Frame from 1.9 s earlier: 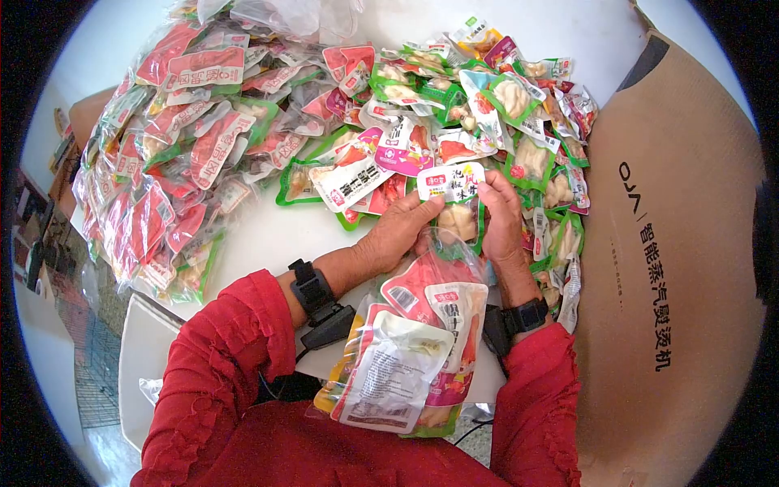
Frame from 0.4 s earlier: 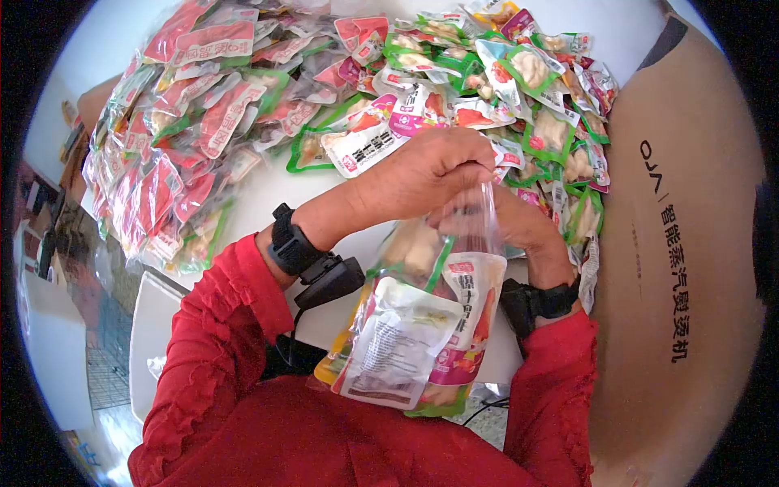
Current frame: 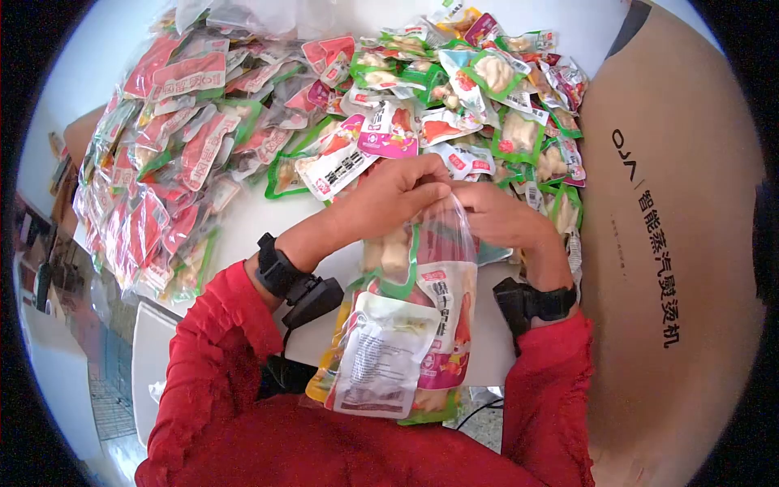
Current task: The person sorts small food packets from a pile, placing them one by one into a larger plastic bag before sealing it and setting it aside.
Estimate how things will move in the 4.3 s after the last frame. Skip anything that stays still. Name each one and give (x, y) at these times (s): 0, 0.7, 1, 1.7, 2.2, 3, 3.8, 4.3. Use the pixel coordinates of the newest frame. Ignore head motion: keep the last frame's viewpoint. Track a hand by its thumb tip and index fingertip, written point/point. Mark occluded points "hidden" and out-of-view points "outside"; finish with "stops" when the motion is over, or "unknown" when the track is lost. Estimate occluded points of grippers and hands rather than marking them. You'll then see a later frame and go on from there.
clear zip bag of snack packets: (399, 314) (401, 322) (399, 325) stops
green-edged chicken wing tip packet: (519, 133) (519, 133) (519, 133) (519, 133) (482, 153) (446, 189) (453, 200) (454, 201)
white and pink snack packet: (464, 161) (453, 170) (437, 169) (436, 153) hidden hidden hidden hidden
left hand: (447, 192)/(437, 196) (443, 229)/(440, 229) (447, 226)/(447, 226) (451, 219)/(441, 227) (434, 180)/(433, 203) (430, 179)/(444, 182) (435, 190)/(444, 194) (428, 179)/(433, 206)
right hand: (441, 220)/(433, 220) (482, 184)/(487, 170) (447, 190)/(444, 146) (449, 184)/(434, 164) (518, 134)/(518, 136) (473, 148)/(461, 148) (468, 166)/(459, 162) (470, 167)/(459, 162)

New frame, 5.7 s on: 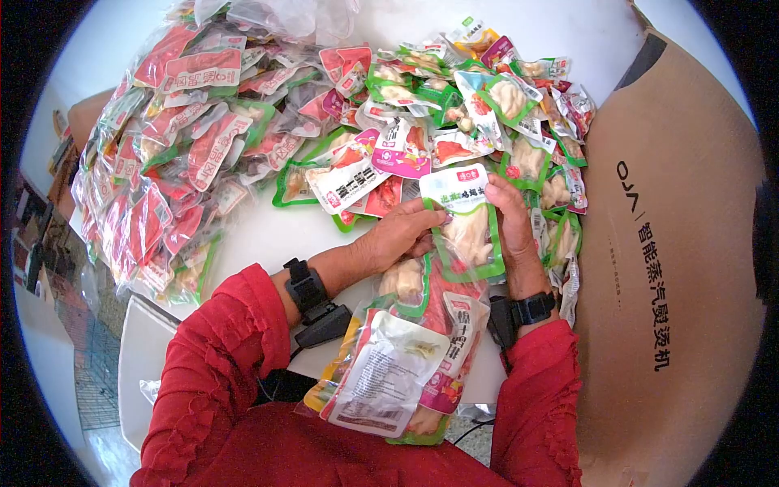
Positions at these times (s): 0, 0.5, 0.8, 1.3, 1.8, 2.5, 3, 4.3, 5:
green-edged chicken wing tip packet: (463, 222) (463, 222) (463, 221) (463, 222) (464, 214) (457, 181) (471, 176) (462, 232) (429, 272)
left hand: (446, 215)/(448, 222) (446, 214)/(448, 222) (446, 215)/(449, 220) (446, 216)/(451, 222) (452, 233)/(457, 224) (443, 212)/(442, 178) (446, 229)/(459, 178) (451, 221)/(452, 213) (456, 228)/(454, 219)

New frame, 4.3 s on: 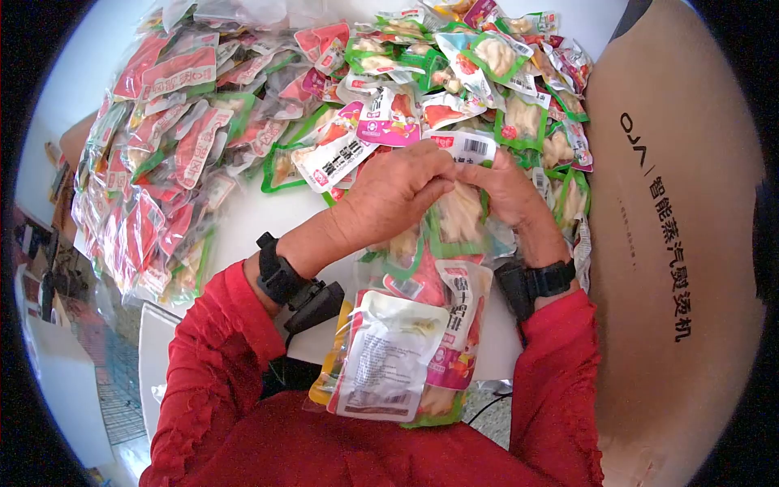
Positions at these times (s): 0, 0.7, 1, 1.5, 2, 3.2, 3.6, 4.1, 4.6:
clear zip bag of snack packets: (411, 314) (405, 314) (408, 315) (401, 313) (408, 320) (352, 246) (350, 280) (203, 230) (241, 202)
green-edged chicken wing tip packet: (459, 197) (424, 243) (423, 259) (414, 254) (412, 270) (293, 315) (331, 324) (259, 155) (233, 126)
left hand: (442, 186)/(443, 177) (447, 192)/(444, 183) (450, 192)/(444, 185) (430, 196)/(431, 187) (428, 182)/(424, 193) (264, 298)/(254, 280) (274, 343)/(270, 336) (123, 192)/(100, 169) (144, 106)/(134, 91)
right hand: (458, 164)/(449, 153) (444, 189)/(430, 174) (456, 216)/(447, 220) (434, 197)/(425, 191) (443, 230)/(423, 218) (495, 187)/(480, 110) (385, 260)/(353, 209) (430, 34)/(429, 36) (417, 69)/(408, 90)

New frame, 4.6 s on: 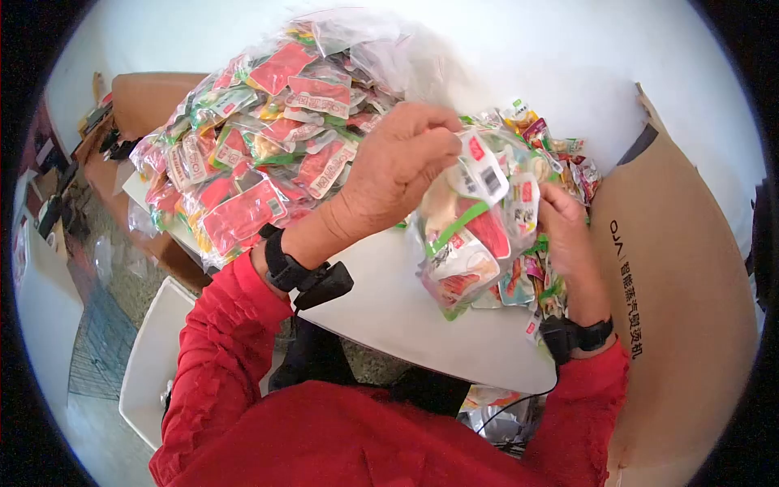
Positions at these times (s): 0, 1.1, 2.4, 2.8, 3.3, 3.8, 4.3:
clear zip bag of snack packets: (477, 231) (448, 269) (431, 263) (455, 260) (481, 274) (466, 278) (277, 279)
green-edged chicken wing tip packet: (466, 195) (467, 217) hidden hidden hidden hidden (326, 272)
left hand: (447, 164)/(451, 156) (440, 236)/(427, 168) (445, 203)/(432, 188) (451, 203)/(432, 189) (496, 196)/(505, 201) (508, 221)/(464, 227) (228, 214)/(235, 180)
right hand: (531, 199)/(526, 206) (517, 252)/(508, 225) (478, 234)/(487, 232) (516, 233)/(519, 233) (517, 226)/(523, 224) (517, 250)/(518, 229) (465, 345)/(455, 346)

